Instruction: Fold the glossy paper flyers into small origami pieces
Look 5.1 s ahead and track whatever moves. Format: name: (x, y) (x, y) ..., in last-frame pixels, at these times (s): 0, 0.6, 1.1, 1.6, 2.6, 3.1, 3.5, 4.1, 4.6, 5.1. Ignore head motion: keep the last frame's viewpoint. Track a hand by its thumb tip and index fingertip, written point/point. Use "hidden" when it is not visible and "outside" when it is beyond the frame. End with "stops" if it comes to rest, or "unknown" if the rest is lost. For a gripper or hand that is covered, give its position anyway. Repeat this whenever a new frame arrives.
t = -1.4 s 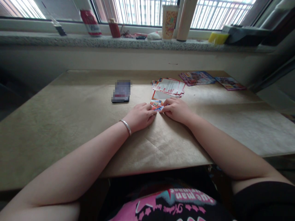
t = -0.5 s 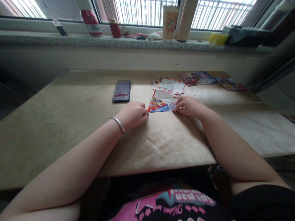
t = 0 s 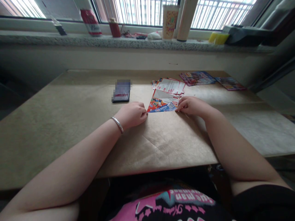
glossy colorful paper flyer: (164, 103) (164, 103) (161, 103) (160, 103) (161, 102) (161, 102) (159, 102) stops
left hand: (146, 114)/(144, 116) (147, 112)/(143, 116) (151, 113)/(152, 110) (154, 111)/(151, 112) (150, 108)/(148, 110) (147, 107)/(145, 110) (147, 109)/(145, 111) (150, 111)/(150, 112) (146, 109)/(146, 109) (143, 108)/(143, 109)
right hand: (181, 109)/(176, 112) (183, 107)/(179, 110) (163, 112)/(159, 110) (163, 109)/(162, 110) (171, 108)/(169, 108) (178, 104)/(176, 104) (170, 106)/(169, 105) (159, 112)/(158, 114) (168, 108)/(167, 108) (173, 104)/(173, 104)

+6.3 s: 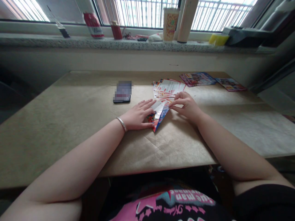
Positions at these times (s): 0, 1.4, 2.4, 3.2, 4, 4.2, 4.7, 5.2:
glossy colorful paper flyer: (159, 113) (160, 114) (158, 111) (155, 108) stops
left hand: (154, 126)/(155, 115) (156, 123)/(159, 111) (155, 128)/(160, 115) (150, 112)/(151, 115) (149, 109)/(149, 110) (149, 108)/(149, 107) (149, 108)/(147, 109) (148, 108)/(147, 109)
right hand: (169, 107)/(169, 108) (168, 113)/(164, 108) (167, 118)/(160, 109) (166, 117)/(159, 113) (165, 113)/(160, 111) stops

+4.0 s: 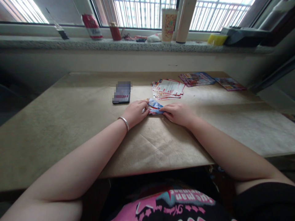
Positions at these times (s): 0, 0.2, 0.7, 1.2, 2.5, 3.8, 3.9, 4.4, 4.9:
left hand: (149, 109)/(148, 111) (149, 109)/(148, 108) (148, 108)/(147, 110) (147, 109)/(146, 109) (153, 113)/(159, 110) stops
right hand: (164, 114)/(159, 111) (163, 113)/(158, 113) (163, 111)/(157, 111) (163, 112)/(159, 112) (166, 110)/(163, 110) (172, 110)/(169, 111) (172, 109)/(170, 110) (178, 107)/(174, 109) (171, 107)/(173, 109)

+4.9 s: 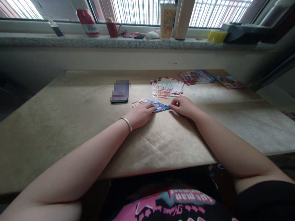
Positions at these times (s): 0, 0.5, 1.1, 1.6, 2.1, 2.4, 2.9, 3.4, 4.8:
left hand: (151, 113)/(157, 109) (151, 112)/(157, 109) (151, 113)/(157, 109) (150, 111)/(157, 110) (156, 116)/(159, 110) (157, 117)/(159, 110) (158, 120)/(161, 110) (151, 114)/(153, 113) (144, 109)/(144, 108)
right hand: (170, 106)/(172, 108) (172, 107)/(174, 108) (172, 109)/(169, 111) (170, 110)/(167, 110) (166, 111)/(161, 111) (165, 111)/(162, 112) (165, 112)/(161, 112) (164, 112)/(162, 113) (170, 110)/(167, 111)

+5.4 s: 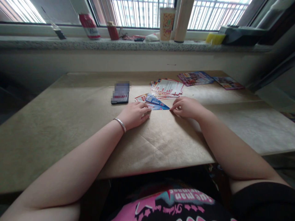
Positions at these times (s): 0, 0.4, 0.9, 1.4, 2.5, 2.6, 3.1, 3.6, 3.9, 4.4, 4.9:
left hand: (149, 116)/(150, 111) (148, 114)/(150, 110) (148, 112)/(152, 107) (150, 115)/(151, 109) (148, 118)/(151, 113) (148, 119)/(151, 113) (152, 120)/(154, 110) (153, 120)/(155, 109) (154, 119)/(156, 108) (153, 118)/(152, 104) (153, 117)/(154, 108)
right hand: (174, 110)/(170, 112) (176, 108)/(174, 110) (165, 110)/(161, 110) (164, 111)/(157, 112) (163, 112)/(156, 113) (162, 112)/(156, 113) (161, 112)/(155, 111) (162, 110)/(157, 110) (163, 109)/(156, 110) stops

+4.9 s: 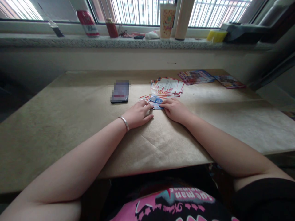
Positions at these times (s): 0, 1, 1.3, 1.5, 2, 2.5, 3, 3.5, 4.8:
left hand: (153, 116)/(154, 107) (153, 116)/(158, 106) (155, 117)/(158, 108) (155, 117)/(157, 107) (155, 118)/(157, 109) (155, 117)/(158, 108) (153, 116)/(154, 111) (145, 113)/(148, 113) (151, 111)/(151, 111)

